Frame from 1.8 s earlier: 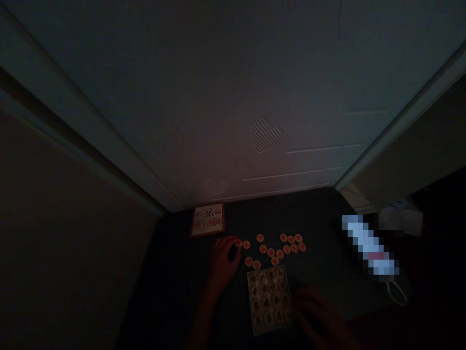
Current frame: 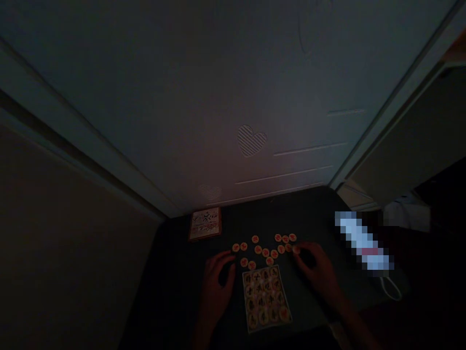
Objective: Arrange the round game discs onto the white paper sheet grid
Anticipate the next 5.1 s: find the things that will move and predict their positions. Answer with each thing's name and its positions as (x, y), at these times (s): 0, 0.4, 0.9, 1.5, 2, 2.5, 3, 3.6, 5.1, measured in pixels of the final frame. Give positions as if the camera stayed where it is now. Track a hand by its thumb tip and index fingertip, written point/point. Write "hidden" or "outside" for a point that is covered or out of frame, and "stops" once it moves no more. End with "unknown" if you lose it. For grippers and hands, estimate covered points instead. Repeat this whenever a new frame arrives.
round orange game disc: (296, 250) (278, 271) (271, 282) (268, 297) (271, 304) (275, 312) stops
left hand: (234, 265)/(235, 259) (261, 279)/(264, 273) (269, 281)/(269, 280) (265, 303)/(268, 299) (270, 311)/(275, 310) (270, 323)/(278, 304) (269, 329)/(282, 307) (248, 290)/(252, 284) (243, 268)/(247, 264)
right hand: (298, 256)/(298, 248) (283, 281)/(278, 269) (283, 298)/(277, 283) (291, 328)/(280, 319) (295, 324)/(285, 316) (292, 326)/(282, 315) (292, 325)/(281, 316) (301, 285)/(294, 279) (291, 251)/(287, 247)

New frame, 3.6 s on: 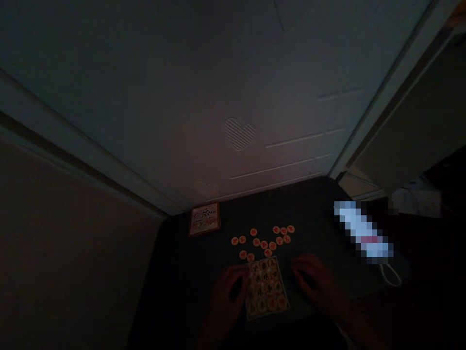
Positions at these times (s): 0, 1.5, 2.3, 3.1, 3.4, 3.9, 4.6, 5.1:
round orange game disc: (243, 255) (243, 255) (246, 253) (265, 246) (268, 249) (264, 258) (260, 302) (261, 305)
round orange game disc: (268, 253) (268, 253) (268, 253) (268, 253) (266, 245) (263, 233) stops
left hand: (245, 281)/(250, 276) (241, 261)/(245, 257) (246, 257)/(245, 247) (265, 253)/(264, 241) (268, 251)/(268, 238) (263, 264)/(266, 253) (261, 310)/(264, 305) (257, 321)/(264, 297)
right hand: (298, 275)/(291, 270) (289, 243)/(284, 239) (290, 241)/(287, 232) stops

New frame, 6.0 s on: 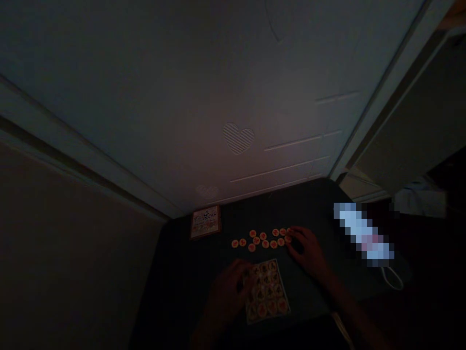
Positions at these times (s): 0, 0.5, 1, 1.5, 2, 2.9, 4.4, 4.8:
round orange game disc: (252, 248) (252, 247) (254, 249) (257, 251) (274, 281) (277, 286) (281, 291) (280, 291)
left hand: (251, 276)/(255, 269) (251, 253)/(253, 248) (252, 253)/(254, 250) (256, 254)/(259, 248) (268, 286)/(278, 279) (274, 289)/(279, 284) (244, 278)/(247, 269) (244, 280)/(249, 273)
right hand: (290, 244)/(287, 234) (290, 244)/(287, 233) (290, 243)/(287, 233) (289, 243)/(287, 233) (289, 242)/(287, 234) (290, 242)/(287, 234) (291, 295)/(277, 290) (290, 298)/(277, 298)

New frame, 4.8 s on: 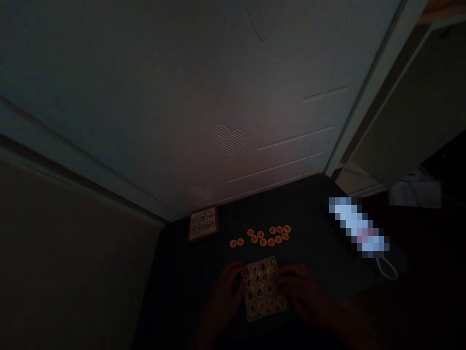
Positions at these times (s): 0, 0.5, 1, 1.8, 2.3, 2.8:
round orange game disc: (254, 239) (254, 239) (252, 243) (254, 247) (276, 255) (285, 260)
left hand: (242, 279)/(247, 272) (251, 247)/(256, 242) (252, 249)/(257, 243) (254, 248)/(255, 243) (276, 261)/(278, 251) (253, 262)/(256, 257)
right hand: (288, 294)/(275, 295) (299, 272)/(287, 267) (298, 269)/(288, 267) (298, 266)/(289, 265) (284, 259)/(283, 251) (286, 259)/(287, 256)

